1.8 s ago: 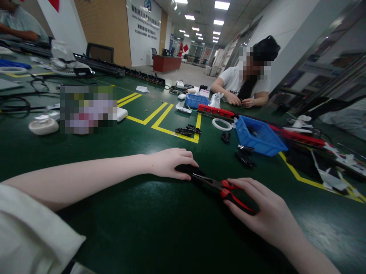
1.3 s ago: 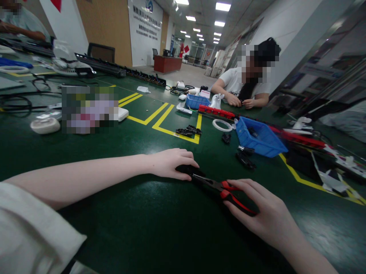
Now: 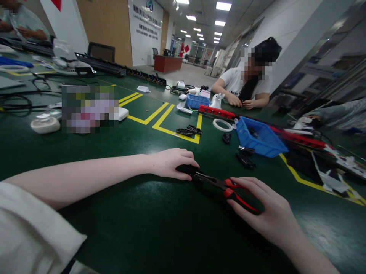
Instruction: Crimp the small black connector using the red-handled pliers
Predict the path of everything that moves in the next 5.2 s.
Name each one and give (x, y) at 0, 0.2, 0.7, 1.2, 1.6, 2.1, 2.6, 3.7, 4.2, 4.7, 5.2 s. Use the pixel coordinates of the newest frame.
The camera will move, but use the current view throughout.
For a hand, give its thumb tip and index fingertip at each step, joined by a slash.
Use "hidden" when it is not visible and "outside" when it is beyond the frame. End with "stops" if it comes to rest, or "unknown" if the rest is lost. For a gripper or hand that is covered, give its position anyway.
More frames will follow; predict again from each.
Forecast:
red-handled needle-nose pliers: (229, 190) (228, 190) (225, 190) (228, 190) (228, 190) (229, 190) (226, 189) (223, 189) stops

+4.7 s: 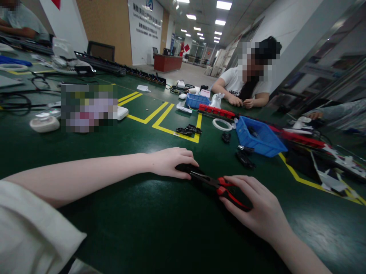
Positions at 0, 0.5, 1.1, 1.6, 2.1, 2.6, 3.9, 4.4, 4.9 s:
red-handled needle-nose pliers: (221, 187) (220, 188) (221, 188) (220, 187) (220, 188) (219, 188) hidden hidden (230, 180)
left hand: (189, 178)/(198, 169) (189, 177)/(198, 169) (189, 177)/(198, 168) (189, 177)/(199, 169) (188, 177)/(198, 168) (189, 177)/(199, 169) (191, 174)/(197, 169) (192, 177)/(190, 173) (191, 177)/(196, 174)

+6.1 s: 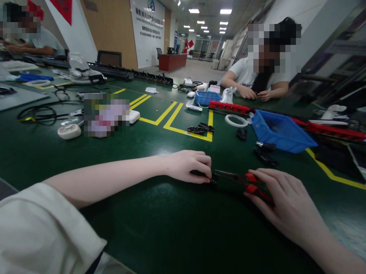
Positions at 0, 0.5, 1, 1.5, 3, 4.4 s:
red-handled needle-nose pliers: (250, 183) (251, 189) (249, 191) stops
small black connector: (206, 176) (204, 175) (205, 178) (209, 185) stops
left hand: (206, 180)/(207, 181) (204, 182)/(205, 178) (203, 184)/(206, 182) (203, 181)/(210, 183) (211, 196)/(225, 175) (212, 197)/(223, 175)
right hand: (250, 191)/(249, 171) (247, 196)/(247, 179) (248, 199)/(247, 180) (246, 199)/(245, 182) (252, 197)/(248, 186) (248, 201)/(248, 185)

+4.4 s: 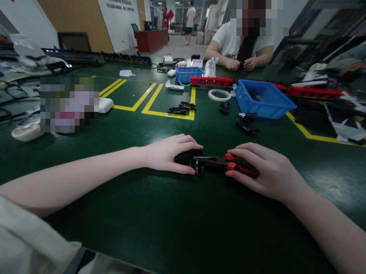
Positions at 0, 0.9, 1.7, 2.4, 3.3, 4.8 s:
left hand: (193, 173)/(204, 150) (193, 171)/(194, 160) (193, 172)/(194, 160) (195, 173)/(195, 155) (191, 163)/(191, 158) (192, 163)/(196, 158)
right hand: (228, 170)/(228, 155) (228, 169)/(230, 152) (225, 168)/(230, 152) (228, 168)/(232, 153) (231, 171)/(232, 155) (235, 161)/(227, 153)

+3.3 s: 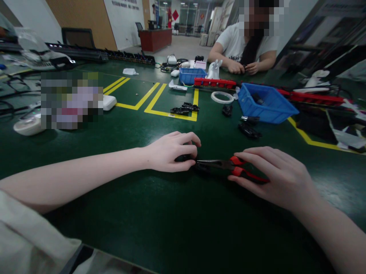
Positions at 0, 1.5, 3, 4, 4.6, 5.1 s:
red-handled needle-nose pliers: (236, 167) (234, 165) (244, 158) (241, 158) stops
small black connector: (193, 162) (196, 161) (196, 159) stops
left hand: (194, 164)/(193, 160) (194, 164)/(198, 159) (193, 166)/(204, 151) (190, 162)/(209, 152) (187, 161)/(206, 150) (187, 162)/(204, 151)
right hand: (233, 174)/(235, 158) (238, 164)/(230, 155) (240, 163)/(243, 147) (263, 206)/(274, 174) unknown

